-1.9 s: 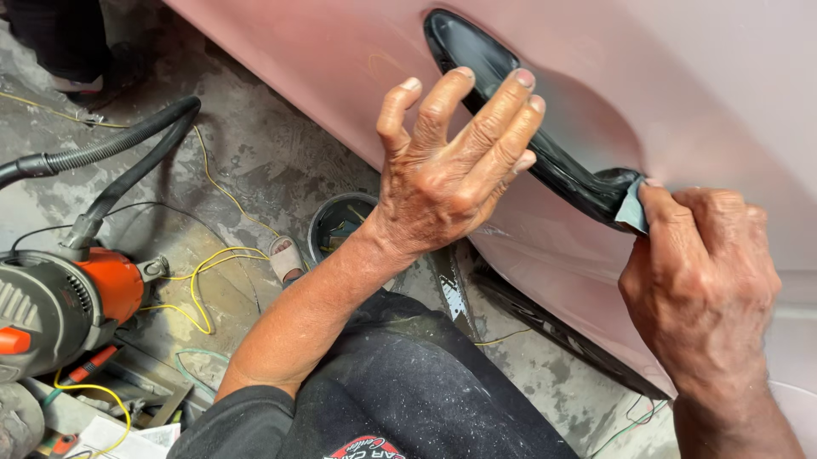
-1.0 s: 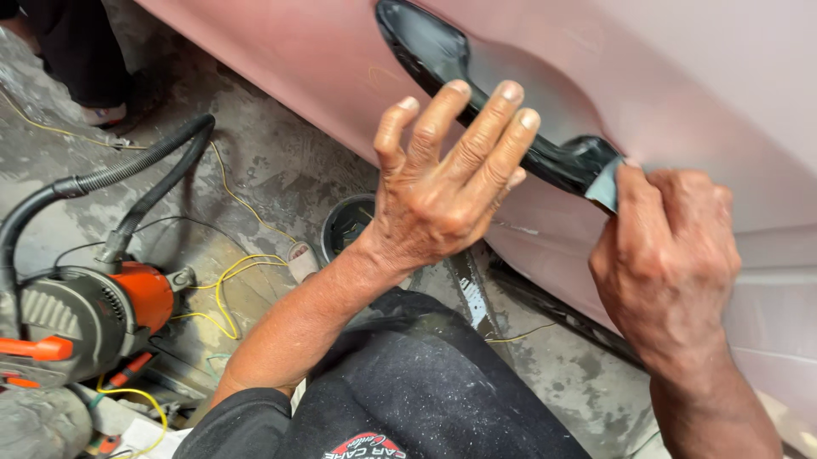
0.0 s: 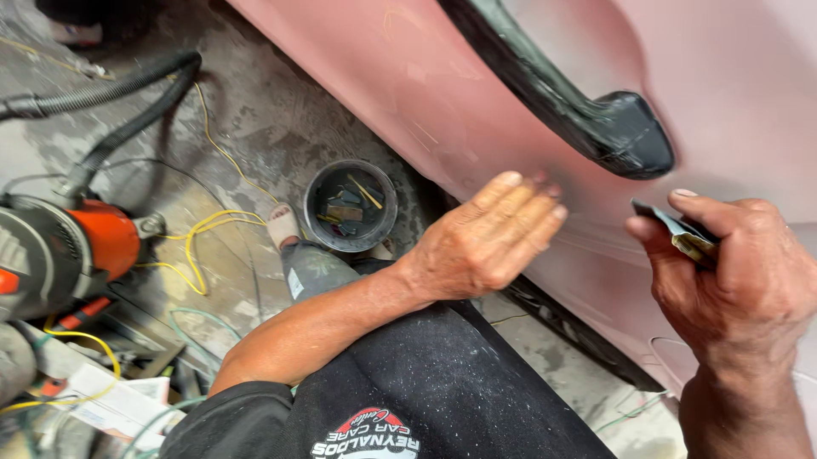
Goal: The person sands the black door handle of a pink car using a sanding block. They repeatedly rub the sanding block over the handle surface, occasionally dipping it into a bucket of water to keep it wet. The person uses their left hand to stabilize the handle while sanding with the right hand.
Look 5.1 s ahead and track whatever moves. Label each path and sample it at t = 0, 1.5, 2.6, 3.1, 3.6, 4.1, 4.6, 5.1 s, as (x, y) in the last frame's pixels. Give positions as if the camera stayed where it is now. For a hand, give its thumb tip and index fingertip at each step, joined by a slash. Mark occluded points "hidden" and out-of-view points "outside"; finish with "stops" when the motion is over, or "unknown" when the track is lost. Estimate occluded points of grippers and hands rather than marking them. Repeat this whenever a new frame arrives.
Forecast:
sanding block wrapped in blue-grey sandpaper: (679, 232) (748, 164) (762, 154) (739, 165) (709, 154) (651, 121) (652, 80) (691, 58)
left hand: (532, 240)/(550, 207) (439, 244)/(441, 227) (443, 234)/(445, 224) (440, 230)/(442, 216) (436, 223)/(439, 211) (436, 227)/(440, 217) (425, 211)/(430, 199) (379, 188)/(385, 176)
right hand: (642, 228)/(689, 214) (720, 166)/(730, 160) (701, 140)/(727, 125) (747, 165)/(738, 151) (735, 164)/(706, 136) (703, 118)/(661, 96) (702, 61)/(665, 30) (744, 56)/(673, 12)

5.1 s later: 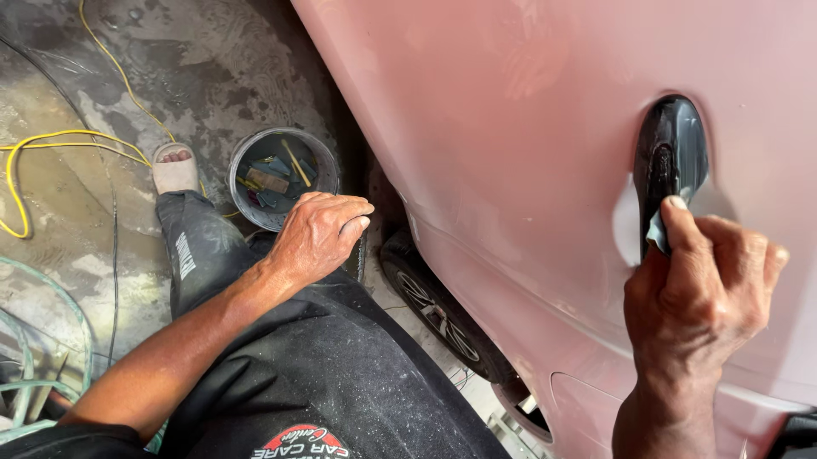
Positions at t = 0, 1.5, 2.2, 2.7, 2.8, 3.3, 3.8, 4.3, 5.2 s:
sanding block wrapped in blue-grey sandpaper: (659, 231) (811, 266) (808, 302) outside hidden hidden hidden hidden hidden
left hand: (377, 209)/(379, 196) (315, 212)/(318, 202) (313, 219)/(316, 210) (315, 208)/(319, 198) stops
right hand: (681, 241)/(666, 203) (751, 262)/(763, 273) (786, 287)/(779, 311) (811, 274)/(799, 290) (807, 269)/(796, 278) (772, 247)/(769, 261) (767, 253)/(772, 267) (750, 258)/(768, 265) (752, 284)/(757, 283)

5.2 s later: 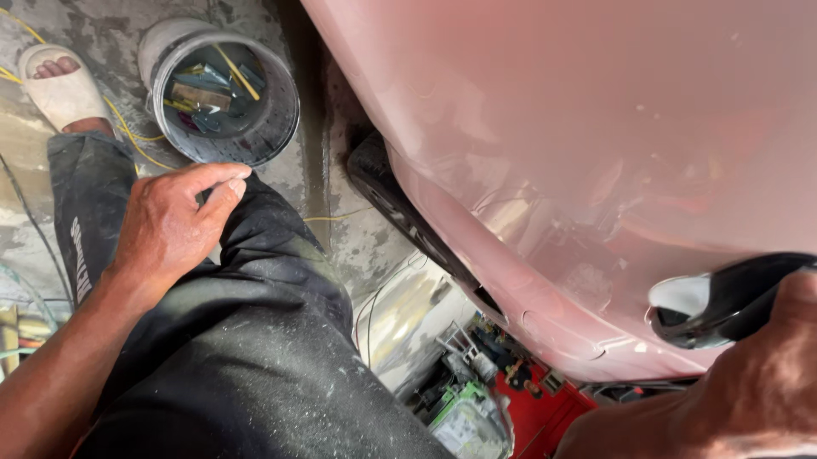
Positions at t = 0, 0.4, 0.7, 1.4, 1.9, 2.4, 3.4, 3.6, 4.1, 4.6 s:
sanding block wrapped in blue-grey sandpaper: hidden (788, 346) (787, 343) (742, 360) (715, 371) (685, 325) (717, 299) (720, 313) (755, 280) (778, 269)
left hand: (253, 175)/(254, 159) (253, 177)/(255, 160) (256, 177)/(257, 162) (301, 198)/(301, 182) (639, 274)/(718, 278) (578, 250)/(634, 248) (509, 251)/(546, 227) (504, 251)/(540, 226) stops
right hand: (774, 315)/(774, 305) (794, 328)/(790, 324) (755, 336)/(754, 337) (752, 303)/(748, 312) (703, 338)/(722, 350) (678, 308)/(687, 322) (706, 293)/(697, 304) (716, 294)/(703, 303) (733, 283)/(723, 291) (727, 299)/(726, 308)

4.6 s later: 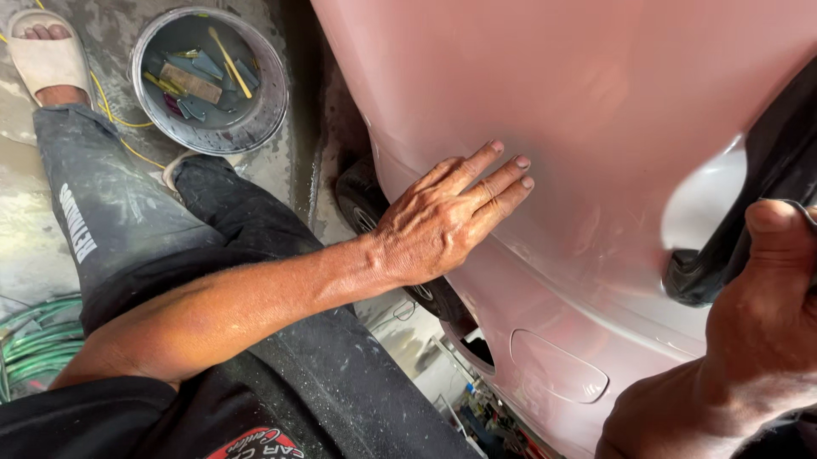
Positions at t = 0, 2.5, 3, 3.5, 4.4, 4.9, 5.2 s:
sanding block wrapped in blue-grey sandpaper: (804, 219) (196, 176) (199, 194) (201, 191) (201, 180) stops
yellow stick: (231, 62) (231, 62) hidden hidden hidden (228, 111) (246, 116)
left hand: (479, 216)/(520, 179) (201, 158)/(207, 160) (204, 186)/(205, 185) (202, 184)/(203, 185) (200, 175)/(201, 178) stops
right hand: (748, 264)/(747, 279) (209, 115)/(208, 105) unknown

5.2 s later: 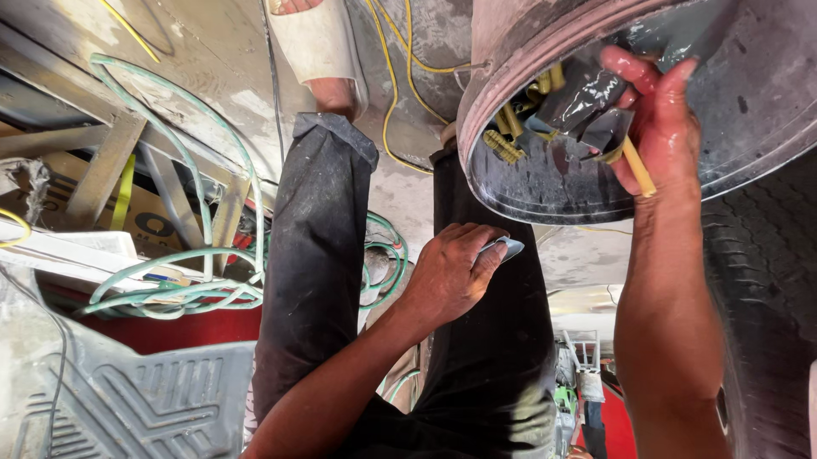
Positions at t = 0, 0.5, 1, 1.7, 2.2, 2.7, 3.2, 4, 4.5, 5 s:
sanding block wrapped in blue-grey sandpaper: (499, 250) (507, 248) (534, 147) hidden hidden hidden hidden hidden hidden hidden
dark grey sandpaper sanding pad: (585, 99) (585, 114) (587, 97) (546, 192) (582, 149) (628, 94) (633, 321) hidden hidden outside
yellow stick: (636, 163) (626, 187) (600, 177) (605, 153) (593, 90) stops
left hand: (504, 250)/(501, 235) (513, 246)/(509, 231) (536, 244)/(495, 166) (544, 213)/(531, 204) outside unknown
right hand: (688, 60)/(608, 54) (604, 124)/(616, 68) (593, 125)/(623, 53) (555, 214)/(600, 150) outside (646, 23)/outside (641, 323)/(667, 310) unknown

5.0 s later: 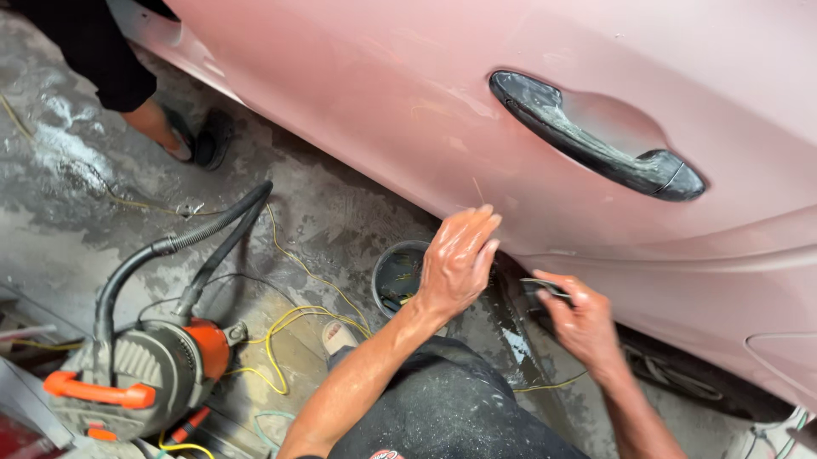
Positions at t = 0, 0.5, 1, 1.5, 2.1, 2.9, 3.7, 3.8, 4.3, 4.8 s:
dark grey sandpaper sanding pad: (546, 287) (667, 190) (595, 156) (584, 142) (629, 139) (561, 136) (570, 113) (582, 117) (544, 120) (581, 153)
left hand: (490, 244)/(494, 221) (569, 179)/(609, 147) (476, 192)/(493, 153) (333, 283)/(334, 254) (382, 268)/(389, 246) (376, 281)/(380, 263) (362, 275)/(366, 260) stops
right hand: (544, 292)/(539, 278) (646, 195)/(671, 186) (584, 160)/(604, 160) (581, 166)/(596, 159) (607, 167)/(612, 150) (580, 153)/(560, 138) (586, 127)/(574, 121) (587, 127)/(572, 120) (591, 139)/(560, 128) (589, 153)/(566, 141)

